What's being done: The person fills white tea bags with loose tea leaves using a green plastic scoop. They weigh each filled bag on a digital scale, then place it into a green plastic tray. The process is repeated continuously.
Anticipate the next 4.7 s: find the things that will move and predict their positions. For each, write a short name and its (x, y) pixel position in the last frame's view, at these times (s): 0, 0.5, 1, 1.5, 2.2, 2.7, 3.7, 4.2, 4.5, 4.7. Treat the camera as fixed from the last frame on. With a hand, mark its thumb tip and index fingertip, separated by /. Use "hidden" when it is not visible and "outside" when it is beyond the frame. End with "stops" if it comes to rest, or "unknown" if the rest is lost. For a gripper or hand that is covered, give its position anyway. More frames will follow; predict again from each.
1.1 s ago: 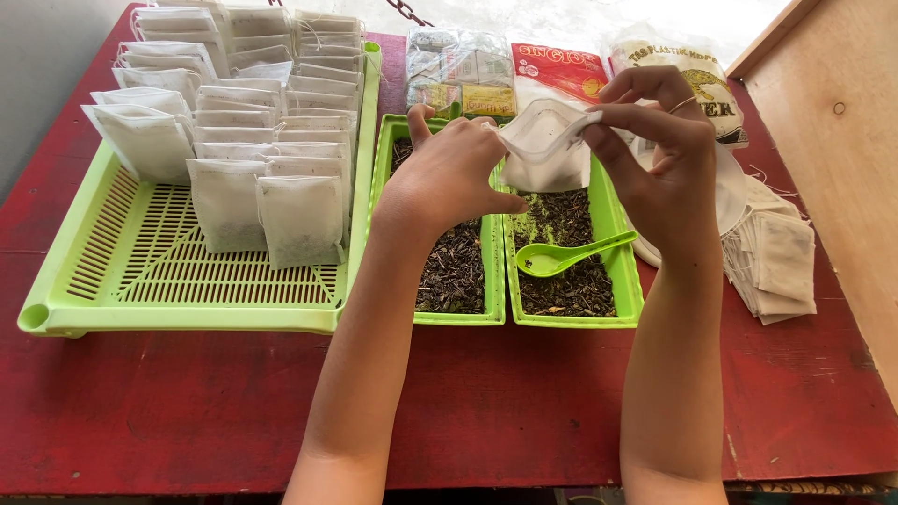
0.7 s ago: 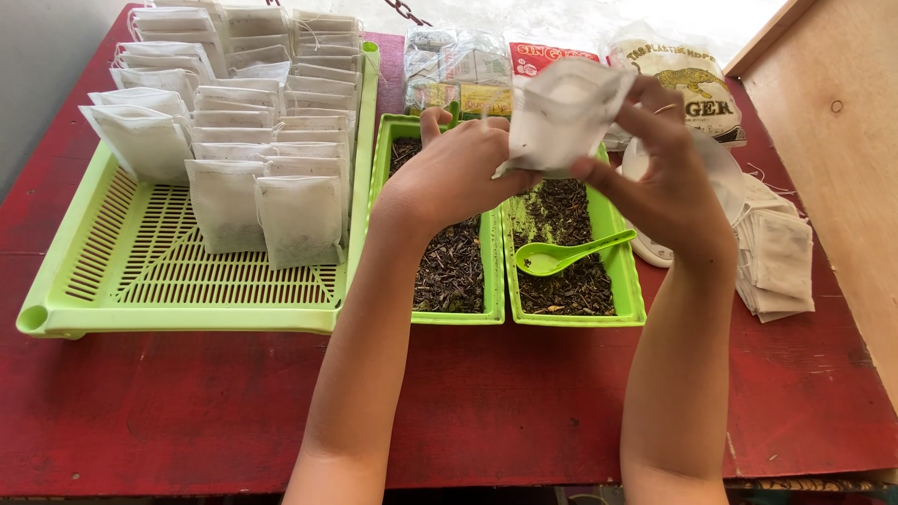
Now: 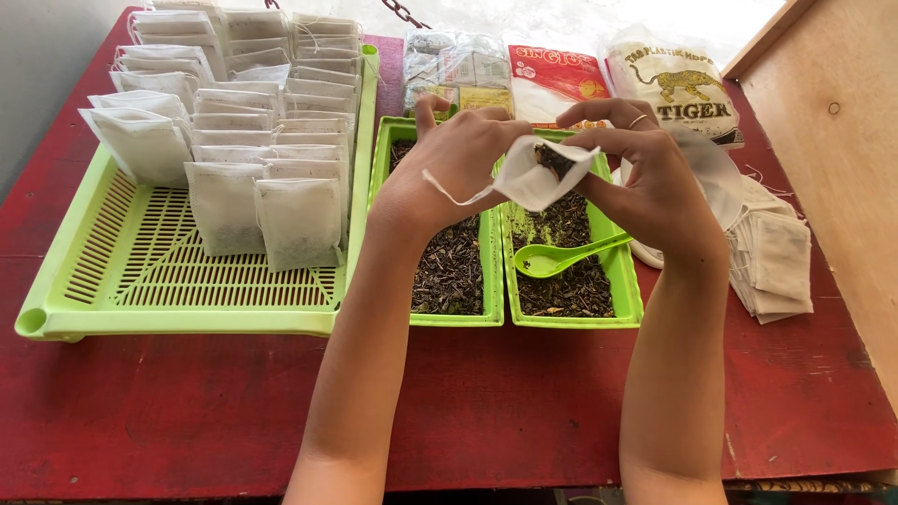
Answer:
white filled tea bag: (542, 174) (566, 126) (548, 161) (550, 169) (569, 125) (558, 130) (554, 142) (547, 143) (536, 137) (526, 132)
left hand: (526, 177)/(529, 162) (552, 183)/(529, 169) (559, 163)/(539, 157) (562, 187)/(556, 132) (559, 136)/(545, 147) (548, 157)/(520, 146) (534, 145)/(527, 141) (531, 126)/(522, 133) (521, 120)/(515, 123) (505, 121)/(500, 120)
right hand: (558, 170)/(547, 149) (561, 147)/(562, 143) (590, 134)/(602, 134) (579, 138)/(585, 140) (565, 163)/(567, 144) (601, 127)/(579, 109) (547, 147)/(548, 139) (580, 126)/(569, 128) (562, 124)/(560, 116) (550, 120)/(554, 114)

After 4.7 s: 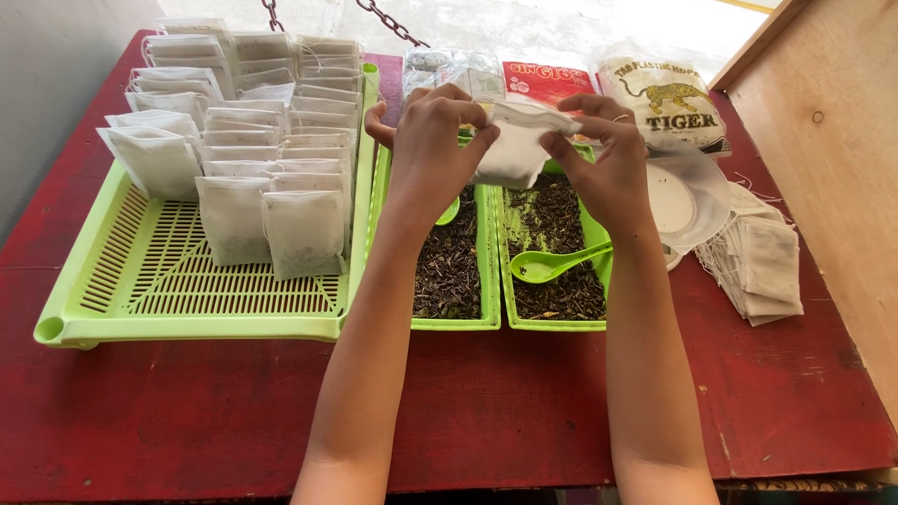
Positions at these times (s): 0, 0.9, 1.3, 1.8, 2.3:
white filled tea bag: (518, 144) (682, 134) (701, 159) (685, 166) (678, 157)
left hand: (498, 135)/(493, 134) (659, 107)/(656, 118) (681, 137)/(678, 146) (660, 148)/(660, 148) (639, 147)/(637, 139)
right hand: (539, 134)/(543, 128) (722, 126)/(733, 126) (737, 153)/(747, 152) (723, 169)/(729, 169) (743, 184)/(738, 182)

